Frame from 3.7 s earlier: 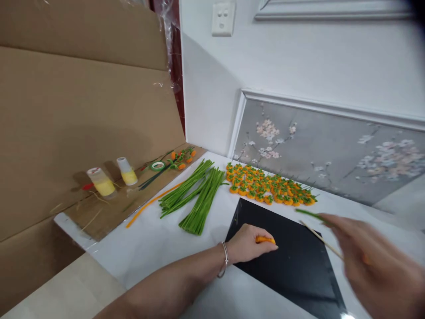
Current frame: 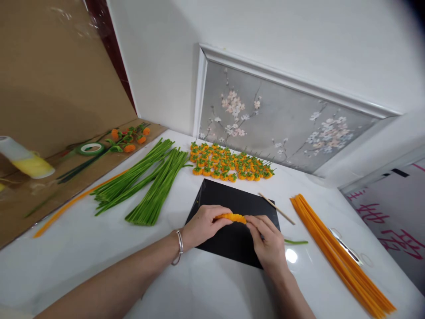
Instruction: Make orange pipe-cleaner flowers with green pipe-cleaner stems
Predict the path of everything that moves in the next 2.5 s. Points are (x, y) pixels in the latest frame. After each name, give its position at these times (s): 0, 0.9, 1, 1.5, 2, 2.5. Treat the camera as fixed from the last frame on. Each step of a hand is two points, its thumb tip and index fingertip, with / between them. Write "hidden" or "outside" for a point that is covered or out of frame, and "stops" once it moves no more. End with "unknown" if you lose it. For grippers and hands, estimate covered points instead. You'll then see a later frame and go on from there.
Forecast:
coiled orange pipe cleaner: (232, 217) (230, 221) (231, 223) (230, 227) (239, 216) (238, 218)
green pipe-cleaner stem: (248, 222) (252, 224) (253, 223) (249, 231) (259, 222) (259, 224)
left hand: (232, 219)/(236, 216) (231, 226)/(235, 218) (233, 231)/(238, 220) (236, 235)/(241, 233) (230, 218)/(232, 215) (227, 219)/(233, 217)
right hand: (252, 223)/(244, 219) (262, 223)/(251, 218) (264, 223)/(251, 215) (247, 228)/(242, 226) (261, 223)/(255, 217) (261, 226)/(253, 217)

